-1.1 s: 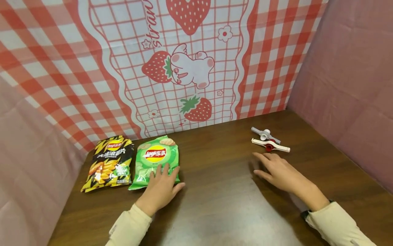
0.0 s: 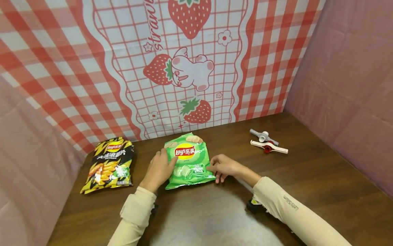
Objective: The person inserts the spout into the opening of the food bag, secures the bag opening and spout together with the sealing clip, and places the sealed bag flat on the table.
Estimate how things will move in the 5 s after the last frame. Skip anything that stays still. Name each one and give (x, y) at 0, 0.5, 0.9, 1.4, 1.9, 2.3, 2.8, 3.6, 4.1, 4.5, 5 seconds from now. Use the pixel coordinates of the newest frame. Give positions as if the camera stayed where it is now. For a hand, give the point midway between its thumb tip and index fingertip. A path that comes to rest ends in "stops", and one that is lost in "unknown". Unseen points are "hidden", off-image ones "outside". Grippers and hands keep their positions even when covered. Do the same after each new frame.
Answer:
green Lay's chip bag: (187, 161) (192, 159) (202, 169) (211, 193) (213, 194) stops
white sealing clip: (269, 146) (269, 146) (269, 146) (269, 146) (269, 146) (269, 146) (273, 145) (263, 145) (248, 147) (238, 151) (234, 155)
red spout: (268, 148) (268, 148) (268, 148) (268, 148) (268, 148) (268, 148) (268, 148) (260, 148) (245, 150) (236, 153) (230, 156)
left hand: (178, 153) (180, 155) (190, 164) (197, 183) (195, 184) (204, 175) (220, 163) (218, 160) (217, 155) (216, 153) (212, 154)
right hand: (212, 169) (217, 167) (230, 178) (241, 199) (241, 196) (257, 152) (274, 145) (271, 151) (256, 152) (247, 156) (243, 155)

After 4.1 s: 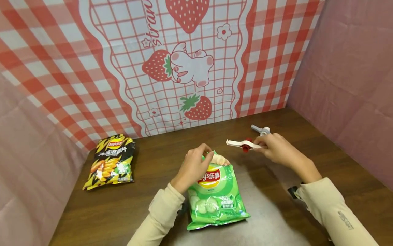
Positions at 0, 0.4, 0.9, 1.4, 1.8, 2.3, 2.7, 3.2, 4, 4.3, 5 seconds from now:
white sealing clip: (246, 143) (234, 147) (229, 151) (228, 158) (226, 159) (226, 157) (221, 152) (221, 153) (221, 157) (224, 163) (224, 164)
red spout: (246, 147) (236, 150) (230, 153) (234, 167) (234, 167) (234, 166) (235, 166) (232, 164) (229, 162) (228, 158) (232, 158)
right hand: (257, 149) (247, 152) (243, 151) (233, 160) (233, 162) (234, 161) (232, 157) (230, 156) (232, 154) (234, 157) (234, 158)

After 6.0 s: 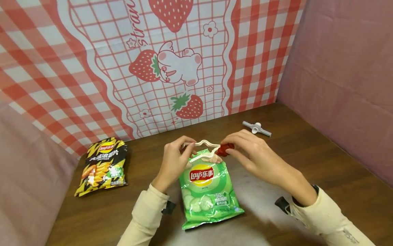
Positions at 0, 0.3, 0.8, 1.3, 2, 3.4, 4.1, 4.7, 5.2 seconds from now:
green Lay's chip bag: (208, 189) (208, 189) (208, 189) (208, 189) (207, 186) (183, 145) (187, 152) (187, 153) (184, 154)
white sealing clip: (203, 150) (184, 143) (167, 150) (166, 155) (165, 146) stops
red spout: (225, 150) (224, 149) (223, 151) (226, 149) (219, 137) (221, 125) (213, 130) (209, 133) (209, 137)
left hand: (199, 143) (179, 140) (167, 146) (165, 155) (200, 152) (184, 127) (187, 130) (187, 130) (190, 131)
right hand: (227, 149) (227, 149) (225, 151) (228, 147) (220, 135) (225, 123) (218, 128) (214, 132) (212, 137)

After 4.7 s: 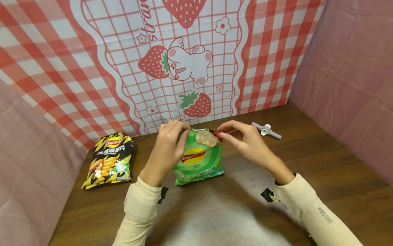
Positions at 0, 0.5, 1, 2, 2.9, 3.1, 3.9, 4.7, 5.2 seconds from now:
green Lay's chip bag: (196, 156) (192, 157) (193, 162) (191, 169) (156, 167) (150, 166) (145, 166) (148, 167) (152, 168)
white sealing clip: (174, 150) (174, 150) (174, 150) (174, 150) (174, 150) (174, 150) (182, 160) (205, 151) (204, 152)
red spout: (217, 135) (217, 138) (217, 142) (215, 148) (176, 143) (169, 142) (166, 140) (169, 142) (173, 142)
left hand: (195, 130) (198, 131) (204, 139) (210, 148) (172, 143) (165, 142) (162, 141) (165, 142) (170, 142)
right hand: (222, 133) (221, 139) (220, 141) (213, 150) (210, 152) (201, 152) (202, 157) (221, 155) (219, 156)

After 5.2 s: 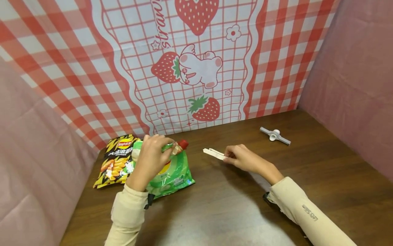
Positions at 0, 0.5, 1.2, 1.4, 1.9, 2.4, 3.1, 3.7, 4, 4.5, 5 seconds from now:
green Lay's chip bag: (165, 169) (176, 166) (185, 170) (186, 170) (189, 173) (190, 174) (191, 175) (192, 180) stops
white sealing clip: (217, 154) (219, 149) (200, 146) (200, 146) (199, 148) (198, 150) (202, 152) (207, 153) (207, 154) (210, 151) (205, 153)
red spout: (183, 145) (195, 143) (203, 144) (205, 146) (206, 148) (207, 148) (211, 153) (214, 154) (214, 154) (216, 152) (215, 155)
left hand: (180, 145) (191, 143) (196, 146) (197, 147) (201, 147) (203, 149) (208, 153) (207, 146) (199, 147) (203, 142) (207, 144)
right hand: (228, 160) (226, 156) (215, 159) (214, 158) (213, 159) (215, 156) (211, 154) stops

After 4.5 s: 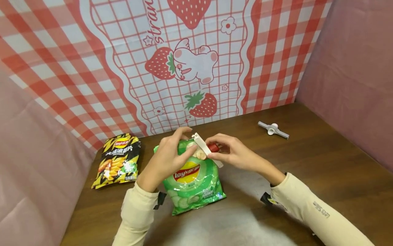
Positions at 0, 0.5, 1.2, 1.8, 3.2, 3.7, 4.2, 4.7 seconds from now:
green Lay's chip bag: (192, 176) (189, 178) (187, 181) (188, 182) (201, 169) (203, 162) (211, 149) (215, 143)
white sealing clip: (205, 148) (205, 151) (202, 153) (201, 154) (217, 142) (216, 134) (221, 125) (227, 124)
red spout: (213, 148) (212, 152) (211, 155) (209, 155) (226, 145) (220, 131) (224, 123) (227, 124)
left hand: (199, 139) (203, 141) (202, 146) (197, 141) (192, 173) (197, 167) (206, 151) (208, 143)
right hand: (210, 151) (208, 153) (205, 157) (210, 162) (228, 157) (232, 156) (236, 158) (238, 153)

